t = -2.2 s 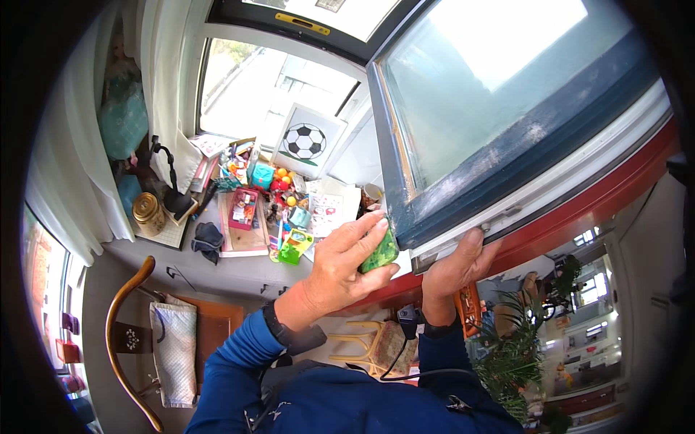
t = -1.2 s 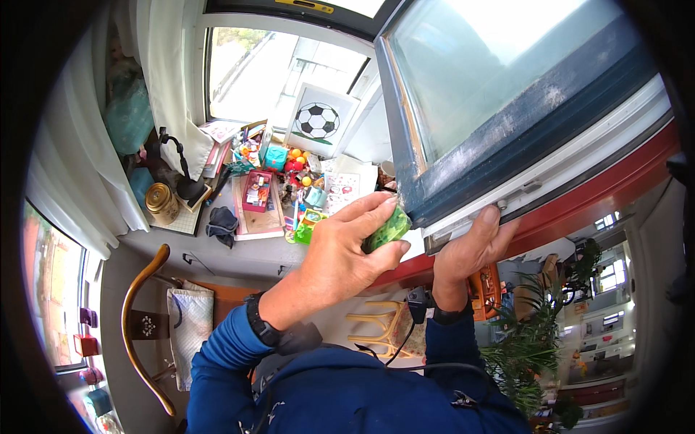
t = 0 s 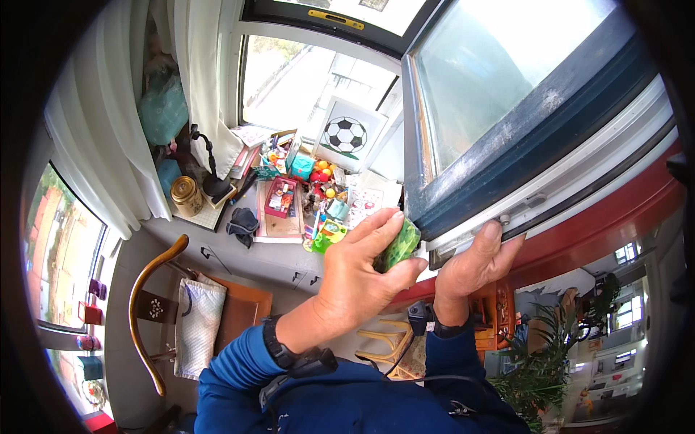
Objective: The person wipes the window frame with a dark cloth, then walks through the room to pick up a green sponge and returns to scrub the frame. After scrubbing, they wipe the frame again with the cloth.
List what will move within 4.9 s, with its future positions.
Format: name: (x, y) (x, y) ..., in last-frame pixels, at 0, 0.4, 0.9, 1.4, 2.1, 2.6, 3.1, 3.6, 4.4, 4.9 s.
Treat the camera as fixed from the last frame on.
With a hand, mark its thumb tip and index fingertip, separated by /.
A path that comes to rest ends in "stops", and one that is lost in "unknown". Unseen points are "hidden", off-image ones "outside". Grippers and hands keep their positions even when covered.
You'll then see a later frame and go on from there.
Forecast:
green sanding sponge: (401, 243) (395, 215) (387, 236) (400, 227) (403, 246) (405, 235) (418, 237) (445, 213) (451, 216) (459, 212)
blue-framed window sash: (516, 92) (516, 90) (508, 91) (510, 90) (511, 93) (513, 89) (525, 86) (524, 75) (535, 65) (534, 71)
left hand: (416, 258)/(397, 213) (401, 240)/(398, 191) (382, 250)/(394, 199) (385, 257)/(398, 204) (385, 266)/(401, 220) (388, 261)/(404, 214) (425, 243)/(434, 189) (424, 245)/(439, 191) (455, 228)/(477, 166) (457, 218)/(482, 162)

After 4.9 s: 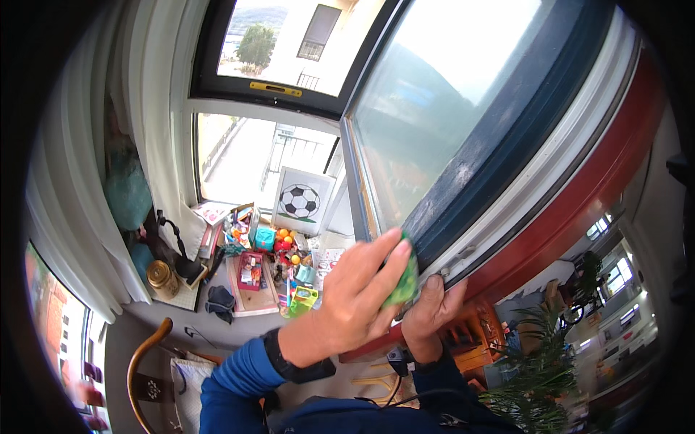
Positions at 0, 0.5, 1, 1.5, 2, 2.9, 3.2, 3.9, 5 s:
green sanding sponge: (404, 276) (404, 260) (363, 302) (385, 282) (285, 343) (314, 356) (324, 348) (324, 323) (324, 323)
dark grey cloth: (220, 302) (220, 302) (220, 302) (220, 302) (220, 302) (220, 302) (220, 302) (220, 302) (255, 324)
blue-framed window sash: (456, 122) (457, 120) (455, 131) (452, 139) (425, 168) (401, 206) stops
left hand: (405, 277)/(413, 233) (388, 294)/(394, 250) (376, 304)/(381, 263) (365, 308)/(378, 268) (280, 333)/(288, 331) (312, 354)/(313, 346) (291, 376)/(289, 372) (255, 401)/(259, 399) (260, 336)/(258, 336)
right hand: (435, 277)/(458, 248) (437, 277)/(458, 248) (442, 279)/(462, 250) (444, 275)/(466, 246) (418, 298)/(443, 264) (331, 367)/(321, 362) (330, 356)/(327, 354) (330, 355)/(332, 347) (349, 399)/(349, 392)

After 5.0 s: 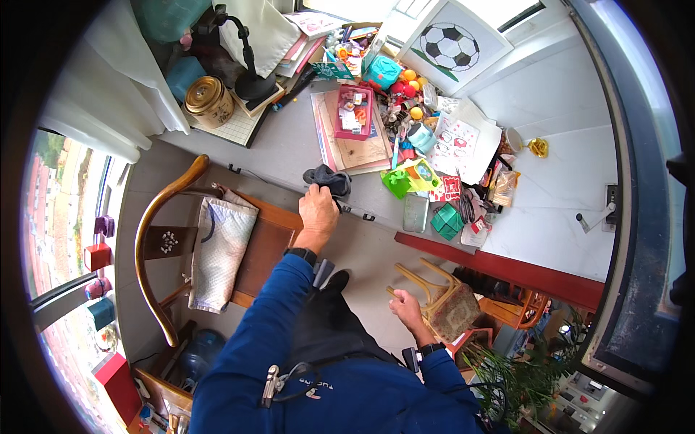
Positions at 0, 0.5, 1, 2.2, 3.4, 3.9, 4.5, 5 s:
dark grey cloth: (328, 181) (373, 217) (378, 226) (395, 256) (403, 230) (341, 163) (364, 200) (381, 195)
stack of papers and booklets: (351, 141) (351, 141) (351, 141) (351, 141) (349, 135) (346, 127) (352, 133) (357, 138)
left hand: (327, 197)/(324, 196) (361, 226)/(363, 221) (363, 228)/(364, 214) (341, 185)/(350, 183) (332, 151)/(331, 150) (333, 135)/(333, 136) (335, 158)/(346, 142) (334, 159)/(346, 138)
right hand: (390, 302)/(394, 293) (399, 317)/(402, 309) (386, 227)/(389, 214) (412, 272)/(413, 257) (420, 255)/(426, 235) (331, 187)/(336, 162) (369, 216)/(373, 201) (387, 212)/(390, 199)

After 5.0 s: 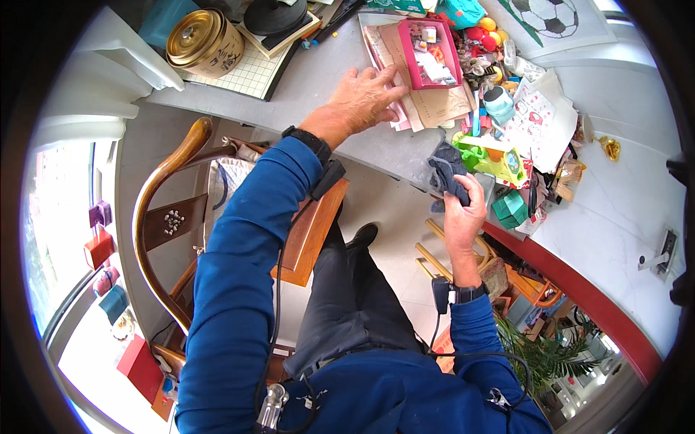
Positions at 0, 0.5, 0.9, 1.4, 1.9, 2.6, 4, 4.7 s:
dark grey cloth: (448, 174) (436, 165) (435, 163) (441, 168) (446, 191) (439, 166) (450, 176) (434, 171)
left hand: (386, 115)/(405, 89) (267, 213)/(259, 198) (280, 297)/(276, 292) (268, 262)/(266, 255) (298, 262)/(296, 256) (282, 268)/(281, 261) (298, 265)/(298, 260) (277, 263)/(276, 256)
right hand: (449, 193)/(456, 178) (440, 174)/(444, 161) (438, 168)/(442, 155) (444, 176)/(448, 162) (451, 207)/(454, 193) (444, 177)/(448, 161) (457, 189)/(459, 173) (445, 182)/(446, 167)

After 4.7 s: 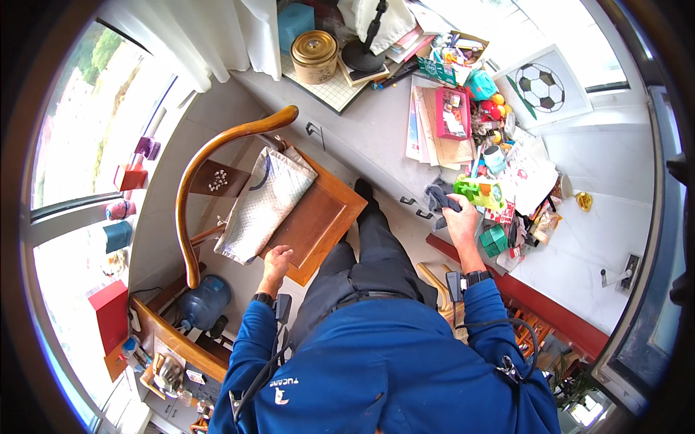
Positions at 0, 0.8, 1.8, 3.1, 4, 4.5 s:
dark grey cloth: (440, 199) (446, 221) (415, 200) (386, 165) (429, 179) (404, 192)
left hand: (291, 251)/(290, 247) (313, 260)/(313, 257) (312, 260)/(311, 256) (317, 250)/(315, 244) (317, 249)/(316, 245) (374, 217)/(369, 187)
right hand: (446, 208)/(449, 197) (451, 227)/(454, 216) (424, 203)/(426, 190) (393, 186)/(389, 171) (436, 200)/(434, 183) (408, 210)/(413, 186)

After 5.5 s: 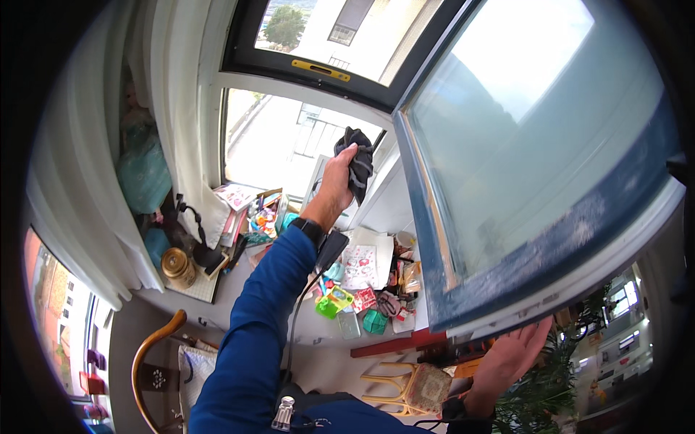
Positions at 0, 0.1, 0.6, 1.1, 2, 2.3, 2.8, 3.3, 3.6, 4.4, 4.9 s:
dark grey cloth: (356, 161) (367, 144) (392, 113) (391, 115) (398, 104) (396, 134) (429, 281) (436, 323) (553, 271) (570, 261) (582, 245)
blue-framed window sash: (532, 163) (525, 151) (527, 156) (523, 138) (529, 143) (523, 176) (535, 185) (528, 178) (532, 147) (540, 133) (537, 125)
left hand: (355, 145)/(363, 150) (365, 131)/(373, 135) (394, 111)/(394, 120) (393, 125)/(394, 121) (398, 108)/(397, 109) (398, 139)/(399, 137) (438, 300)/(439, 261) (434, 325)/(437, 293) (546, 271)/(567, 219) (551, 254)/(584, 200) (570, 246)/(602, 184)
right hand: (512, 361)/(546, 313) (498, 364)/(558, 311) (456, 339)/(545, 341) (459, 353)/(554, 338) (452, 355)/(546, 339) (457, 351)/(548, 343) (465, 327)/(555, 303) (461, 316)/(538, 291) (478, 319)/(537, 287) (471, 314)/(535, 290) (472, 317)/(533, 287)

